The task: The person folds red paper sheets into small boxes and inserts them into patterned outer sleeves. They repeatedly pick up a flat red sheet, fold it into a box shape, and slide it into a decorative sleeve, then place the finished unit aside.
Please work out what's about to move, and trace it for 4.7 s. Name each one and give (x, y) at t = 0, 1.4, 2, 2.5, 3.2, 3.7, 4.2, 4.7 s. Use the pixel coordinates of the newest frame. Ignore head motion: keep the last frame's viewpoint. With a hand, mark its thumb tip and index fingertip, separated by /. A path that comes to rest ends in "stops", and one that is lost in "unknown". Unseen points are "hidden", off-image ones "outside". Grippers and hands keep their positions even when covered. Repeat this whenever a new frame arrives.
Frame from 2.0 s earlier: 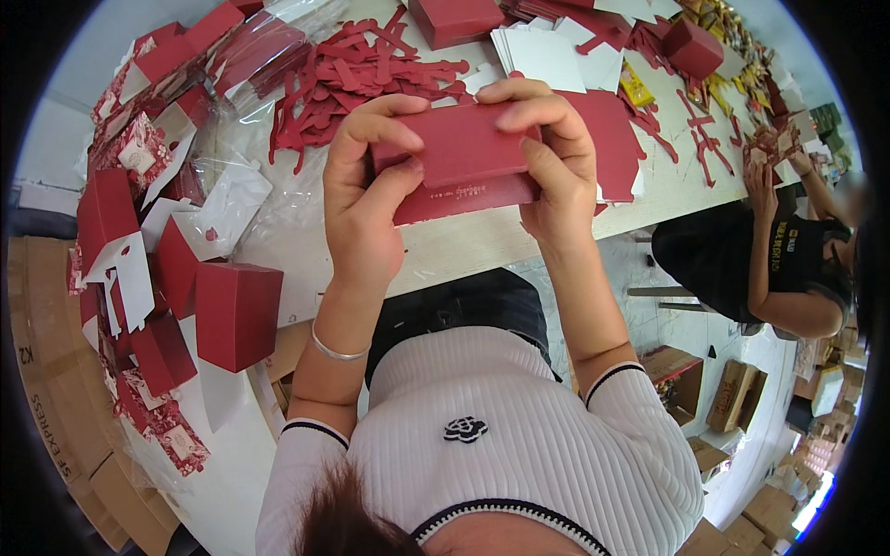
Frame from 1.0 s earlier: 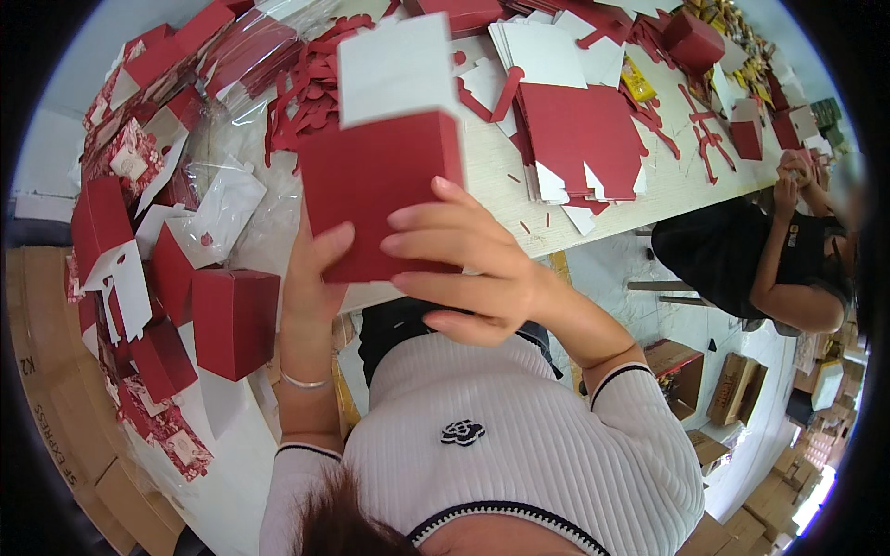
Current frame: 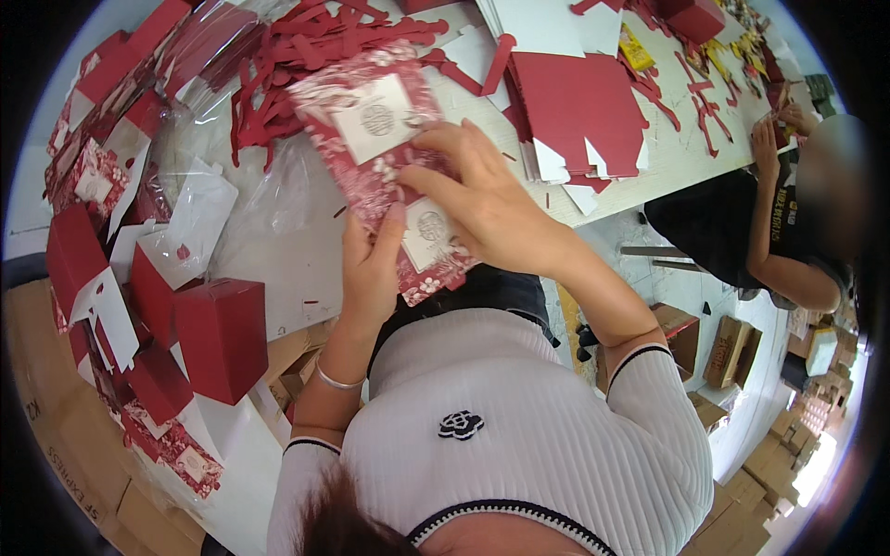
red paper handle strip: (498, 64) (446, 221) (447, 242) (429, 216) (432, 230) (426, 240) (408, 160) (389, 161)
left hand: (391, 205)/(388, 175) (383, 207)/(364, 210) (409, 218)/(408, 203) (399, 202)/(406, 183) (418, 232)/(416, 194) (427, 240)/(422, 233) (399, 218)/(400, 224) (393, 209)/(391, 185)
right hand: (459, 202)/(410, 172) (525, 276)/(480, 198) (504, 209)/(489, 223) (472, 190)/(464, 190) (446, 220)/(447, 195) (458, 245)/(435, 228) (429, 164)/(417, 152) (426, 158)/(404, 153)

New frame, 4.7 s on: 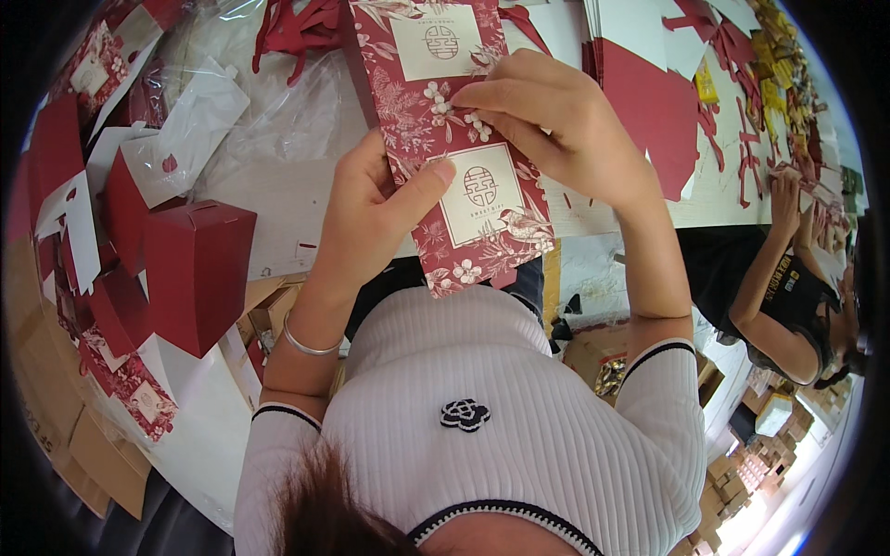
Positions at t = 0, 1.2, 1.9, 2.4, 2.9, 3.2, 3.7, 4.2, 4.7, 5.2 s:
red gift box with floral lid: (448, 132) (464, 135) (478, 134) (486, 116) (564, 134) (480, 34) hidden (816, 104) stops
red paper handle strip: (470, 106) (506, 105) (478, 122) (480, 85) (500, 30) (412, 3) hidden hidden hidden hidden
red gift box with floral lid: (651, 108) (651, 108) (651, 108) (651, 108) (651, 108) (651, 108) (651, 108) (636, 113) (719, 90) (560, 42)
left hand: (444, 162)/(445, 133) (410, 133)/(439, 139) (412, 130)/(449, 136) (425, 118)/(463, 115) (424, 95)/(444, 61) (366, 11)/outside (459, 104)/(468, 41) (538, 172)/(559, 132) (631, 151)/outside outside
right hand: (497, 116)/(476, 102) (476, 118)/(464, 96) (479, 136)/(469, 123) (482, 85)/(471, 54) (519, 17)/outside (646, 186)/outside (780, 89)/(769, 81) (636, 63)/(653, 62) (720, 49)/(730, 74) (677, 108)/(664, 23)

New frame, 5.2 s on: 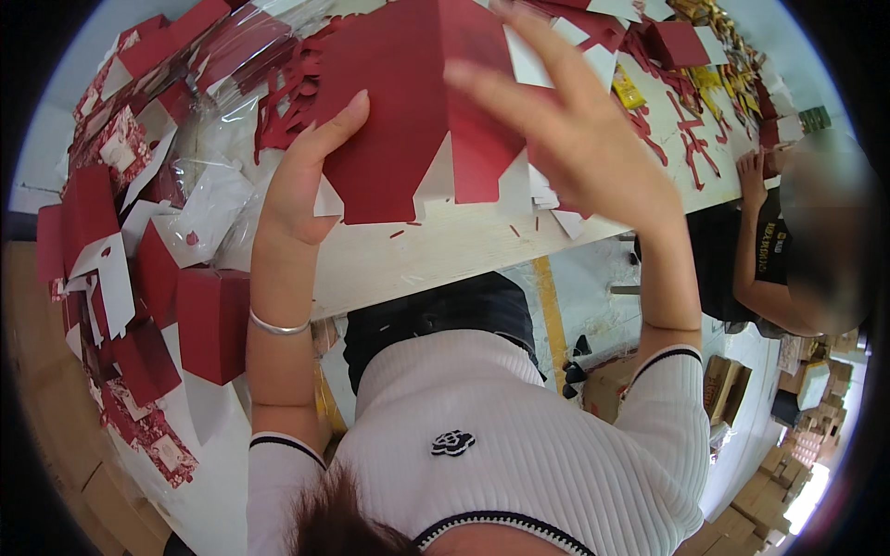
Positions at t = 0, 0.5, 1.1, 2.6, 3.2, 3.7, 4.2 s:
red gift box with floral lid: (417, 111) (449, 73) (424, 93) (418, 127) (397, 97) (350, 215) (409, 224)
left hand: (366, 101)/(396, 90) (399, 177)/(298, 22) (362, 99)/(318, 28) (386, 145)/(374, 113) (317, 151)/(321, 99) (243, 214)/(326, 158) (403, 259)/(397, 220)
right hand: (535, 117)/(473, 67) (467, 173)/(503, 19) (464, 114)/outside (453, 135)/(462, 78) (492, 206)/(480, 146) (426, 204)/(427, 155) (420, 268)/(411, 228)

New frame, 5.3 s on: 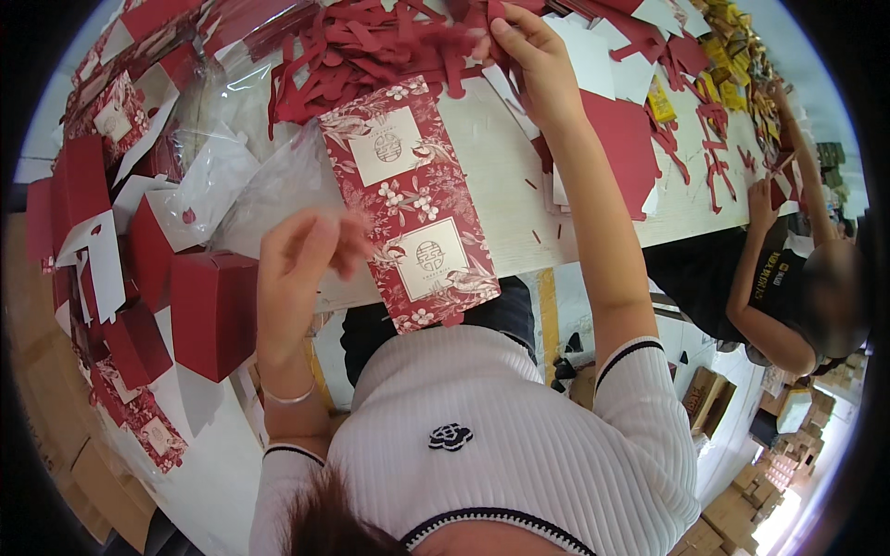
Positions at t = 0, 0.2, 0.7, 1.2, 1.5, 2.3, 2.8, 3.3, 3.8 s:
red paper handle strip: (466, 39) (429, 68) (359, 77) (423, 59) (462, 115) (435, 89) (449, 91) (510, 90) (480, 98)
left hand: (332, 205)/(367, 218) (386, 45)/(425, 57) (375, 53)/(307, 11) (385, 92)/outside (414, 105)/(419, 54) (459, 160)/(467, 102) (460, 148)/(437, 53) (449, 153)/(438, 93) (433, 150)/(431, 129)
right hand: (494, 25)/(472, 17) (467, 85)/(439, 73) (434, 131)/(418, 76) (482, 125)/(455, 91) (480, 144)/(456, 101) (447, 116)/(428, 54) (477, 106)/(485, 40) (485, 129)/(486, 103) (457, 145)/(460, 121)

